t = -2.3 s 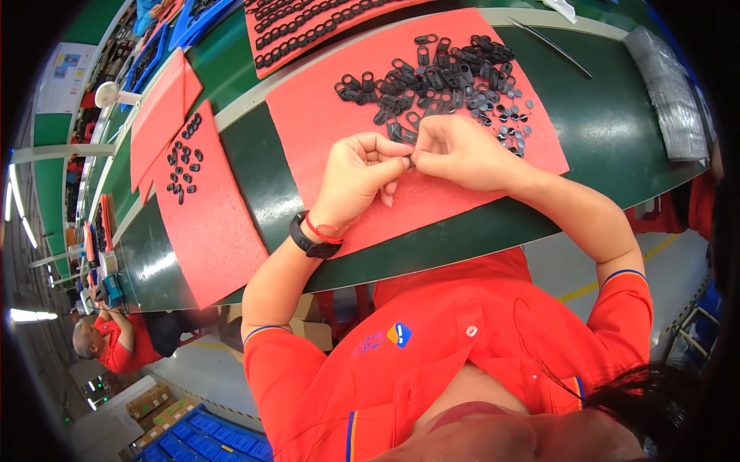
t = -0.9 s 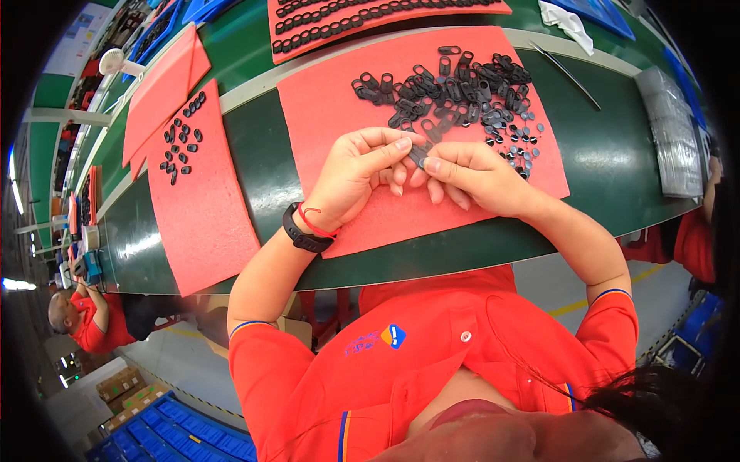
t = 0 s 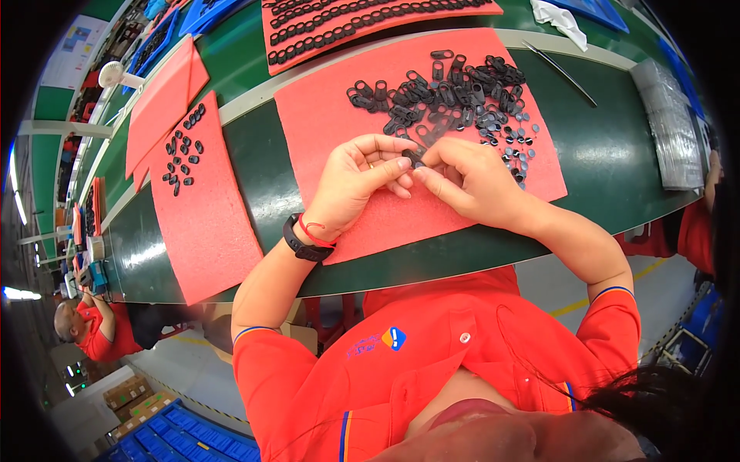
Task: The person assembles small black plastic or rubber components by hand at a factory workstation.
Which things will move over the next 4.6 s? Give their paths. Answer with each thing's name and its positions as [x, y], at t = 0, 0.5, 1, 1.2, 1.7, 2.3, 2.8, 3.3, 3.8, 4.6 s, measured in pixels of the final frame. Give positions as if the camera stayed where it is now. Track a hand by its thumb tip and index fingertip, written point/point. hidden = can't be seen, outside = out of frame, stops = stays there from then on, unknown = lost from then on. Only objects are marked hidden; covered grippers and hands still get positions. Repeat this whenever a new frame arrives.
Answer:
black oval plastic component: hidden hidden hidden hidden hidden hidden [356, 103] [399, 137] [399, 143] [414, 148]
left hand: [405, 160]/[413, 146] [414, 170]/[416, 158] [418, 175]/[420, 164] [397, 153]/[401, 141] [193, 127]/[192, 124] [321, 104]/[315, 92] [355, 110]/[351, 99] [390, 140]/[389, 129] [396, 144]/[400, 131] [403, 144]/[405, 129]
right hand: [424, 174]/[431, 169] [429, 170]/[432, 165] [431, 171]/[440, 168] [435, 162]/[439, 162] [428, 172]/[434, 169] [437, 148]/[441, 143] [476, 134]/[475, 127] [483, 154]/[486, 143] [472, 135]/[475, 131] [444, 143]/[435, 136]

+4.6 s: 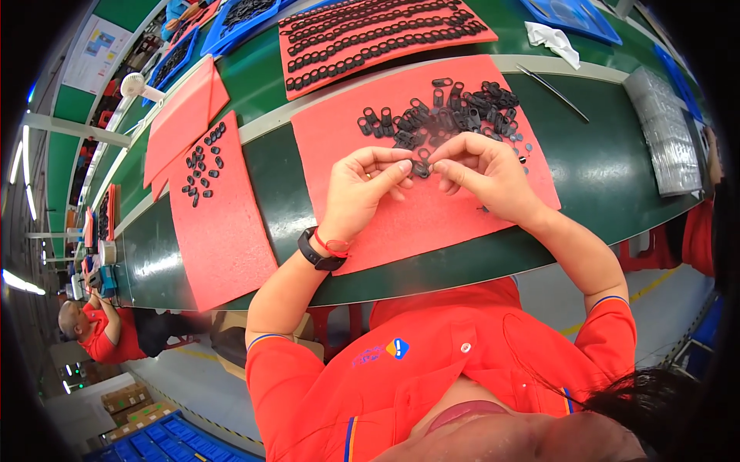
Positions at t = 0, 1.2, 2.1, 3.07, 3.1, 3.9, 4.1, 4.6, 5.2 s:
black oval plastic component: [417, 169] [421, 177] [422, 178] [423, 183] [423, 183] [427, 190] stops
left hand: [407, 165]/[409, 152] [415, 177]/[419, 171] [415, 179]/[418, 171] unknown
right hand: [443, 164]/[436, 158] [433, 174]/[442, 171] [433, 175]/[443, 174] [432, 178]/[437, 171] [432, 179]/[435, 173] [433, 190]/[436, 188] stops

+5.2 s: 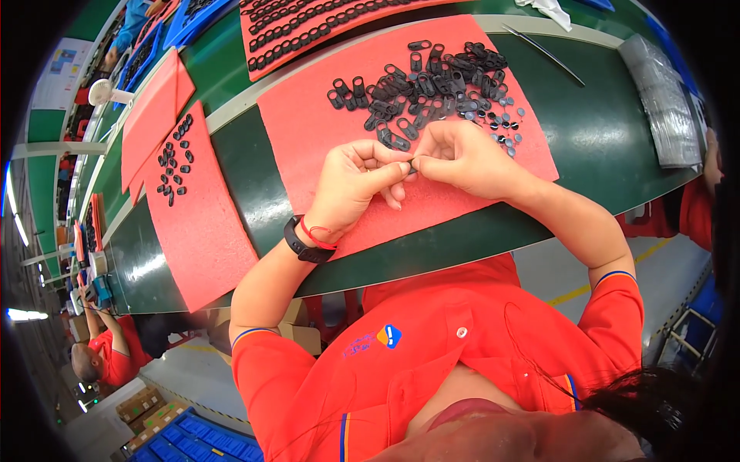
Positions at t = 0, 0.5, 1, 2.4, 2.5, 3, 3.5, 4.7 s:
black oval plastic component: [412, 167] [412, 168] [412, 165] [408, 160] [410, 163] [412, 166] [322, 136] hidden
left hand: [403, 162]/[406, 158] [404, 164]/[406, 161] [404, 162]/[406, 157] [396, 152]/[405, 149] [400, 156]/[406, 151] [407, 161]/[410, 155] [305, 135]/[309, 129] [336, 103]/[326, 83]
right hand: [417, 165]/[422, 165] [418, 165]/[424, 165] [419, 162]/[425, 163] [415, 152]/[420, 158] [416, 155]/[419, 159] [420, 162]/[424, 163] [417, 147]/[419, 154] [452, 106]/[453, 98]

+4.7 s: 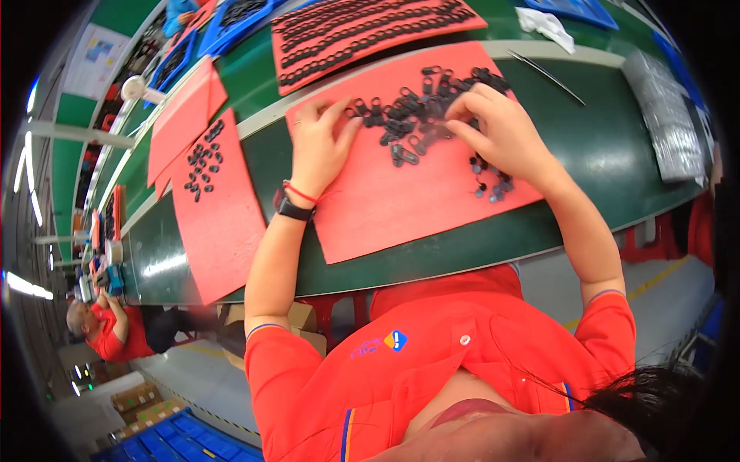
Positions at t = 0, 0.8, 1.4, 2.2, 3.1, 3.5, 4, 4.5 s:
black oval plastic component: [351, 112] [415, 173] [414, 163] [407, 160] [410, 160] [409, 161] [410, 163] [411, 169]
left hand: [357, 121]/[349, 102] [414, 172]/[414, 167] [412, 167]/[417, 157] [405, 170]/[404, 147] [400, 163]/[403, 152] [398, 161]/[400, 151] [401, 163]/[403, 157] unknown
right hand: [458, 126]/[459, 119] [481, 153]/[481, 146] [442, 149]/[428, 142] [435, 151]/[420, 139] [430, 162]/[426, 155] [428, 165]/[432, 160] stops

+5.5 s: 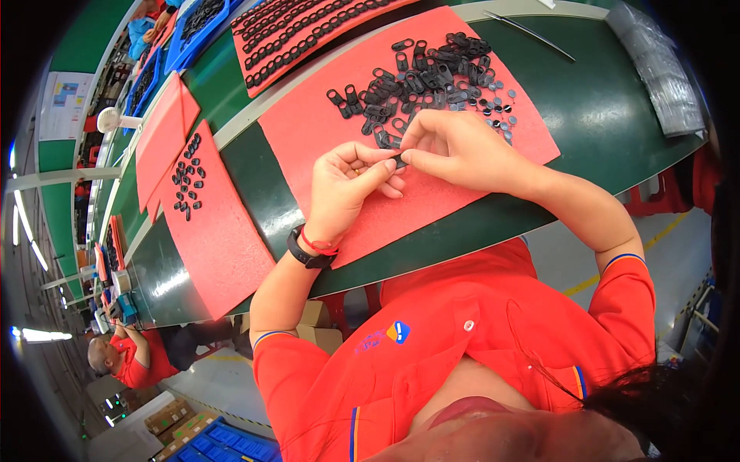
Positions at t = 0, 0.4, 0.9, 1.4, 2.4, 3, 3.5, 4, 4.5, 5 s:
black oval plastic component: [399, 161] [403, 166] [404, 167] [404, 165] [404, 164] [399, 159] [261, 145] hidden hidden hidden
left hand: [389, 160]/[390, 155] [394, 164]/[395, 159] [396, 165]/[398, 160] [397, 162]/[397, 159] [396, 160]/[395, 155] [390, 155]/[394, 147] [255, 150]/[251, 146] [205, 179]/[197, 180] [352, 145]/[342, 128] [368, 133]/[362, 119]
right hand: [412, 154]/[418, 146] [410, 164]/[415, 159] [411, 165]/[419, 162] [413, 163]/[417, 161] [412, 162]/[418, 161] [406, 151]/[413, 156] [418, 152]/[421, 154] [417, 159]/[421, 159] [443, 103]/[441, 97] [474, 145]/[468, 131]

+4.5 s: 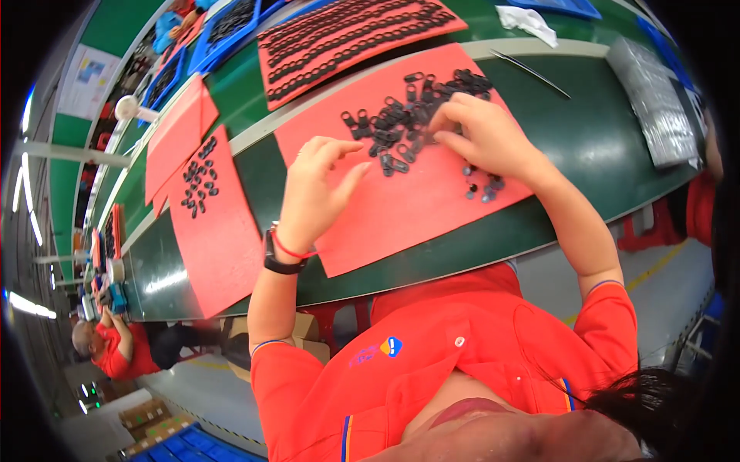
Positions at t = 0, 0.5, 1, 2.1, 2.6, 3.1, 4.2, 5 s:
black oval plastic component: hidden [377, 150] [373, 143] [381, 163] [389, 168] [388, 169] [400, 168] [403, 175]
small round black disc: hidden hidden hidden hidden [411, 177] [418, 190] stops
left hand: [361, 165]/[353, 148] [375, 156]/[371, 142] [365, 152]/[361, 148] [387, 168]/[387, 156] [385, 164]/[391, 157] [389, 175]/[389, 158] [393, 172]/[396, 161] [397, 177]/[403, 167]
right hand: [446, 134]/[444, 127] [471, 174]/[466, 161] [449, 166]/[454, 154] [416, 152]/[416, 147] [418, 170]/[421, 168] [417, 178]/[414, 171] [415, 165]/[420, 163] [416, 169]/[423, 166]

